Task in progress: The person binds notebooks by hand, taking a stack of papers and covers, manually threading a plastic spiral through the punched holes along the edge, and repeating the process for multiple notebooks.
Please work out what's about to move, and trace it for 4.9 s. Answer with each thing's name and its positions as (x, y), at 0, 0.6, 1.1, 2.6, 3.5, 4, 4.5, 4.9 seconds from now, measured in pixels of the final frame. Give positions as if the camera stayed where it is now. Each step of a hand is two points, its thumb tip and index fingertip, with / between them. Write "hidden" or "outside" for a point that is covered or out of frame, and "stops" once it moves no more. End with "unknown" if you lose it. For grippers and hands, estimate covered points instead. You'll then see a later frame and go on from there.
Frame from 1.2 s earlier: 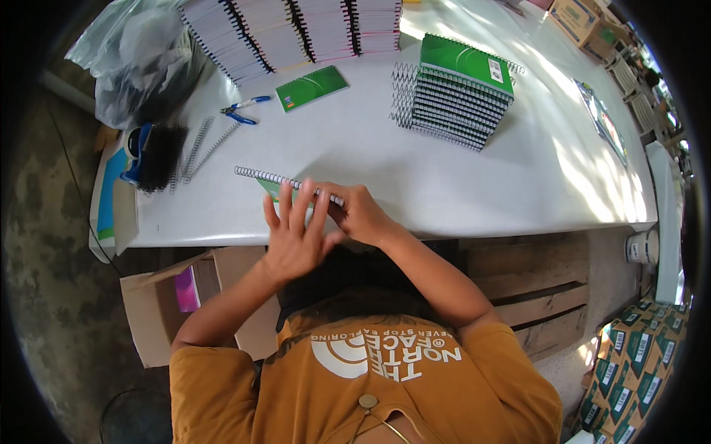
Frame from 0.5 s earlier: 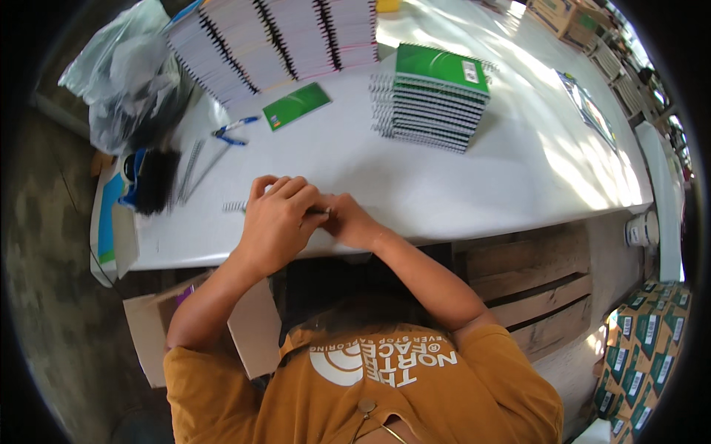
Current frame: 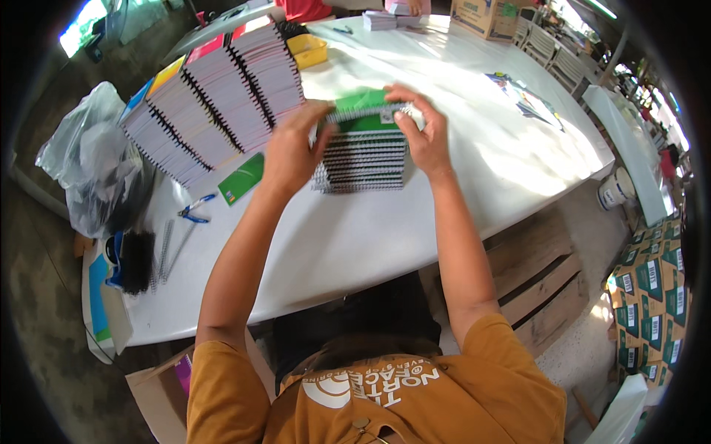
green-covered punched notebook: (244, 178) (243, 179) (275, 278) (291, 244) (290, 249) (285, 259) (283, 287) (279, 295)
black plastic spiral coil: (178, 253) (178, 253) (178, 253) hidden (225, 248) (226, 259) (216, 277) (248, 294)
left hand: (322, 123)/(321, 103) (242, 168)/(230, 159) (257, 285)/(242, 248) (241, 241)/(247, 254) (244, 240)/(242, 240) (263, 259)/(236, 226) (304, 331)/(260, 287) (287, 307)/(223, 262)
right hand: (396, 111)/(389, 100) (373, 214)/(370, 191) (306, 286)/(300, 276) (301, 246)/(288, 230) (301, 252)/(287, 239) (300, 261)/(285, 249) (298, 290)/(274, 280) (294, 293)/(270, 280)

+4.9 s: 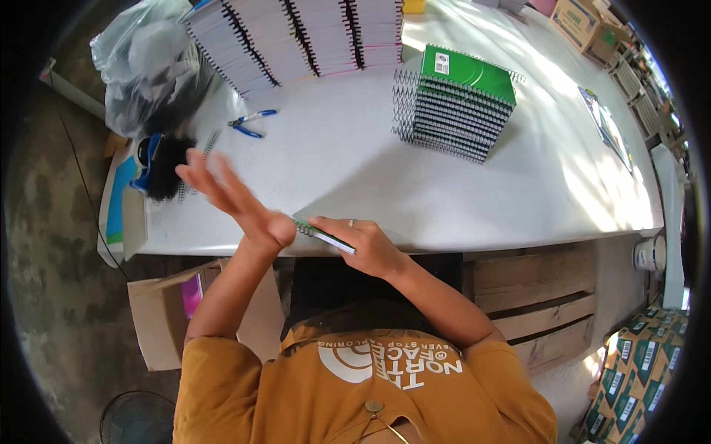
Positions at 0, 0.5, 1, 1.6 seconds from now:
green-covered punched notebook: (322, 234) (323, 223) (305, 211) (319, 209)
black plastic spiral coil: (298, 226) (281, 201) (285, 195) (264, 198)
left hand: (330, 251)/(273, 182) (347, 267)/(293, 199) (355, 231)/(340, 181) (341, 219)/(343, 200)
right hand: (340, 237)/(320, 216) (325, 231)/(313, 205) (326, 223)/(325, 190) (322, 217)/(334, 195)

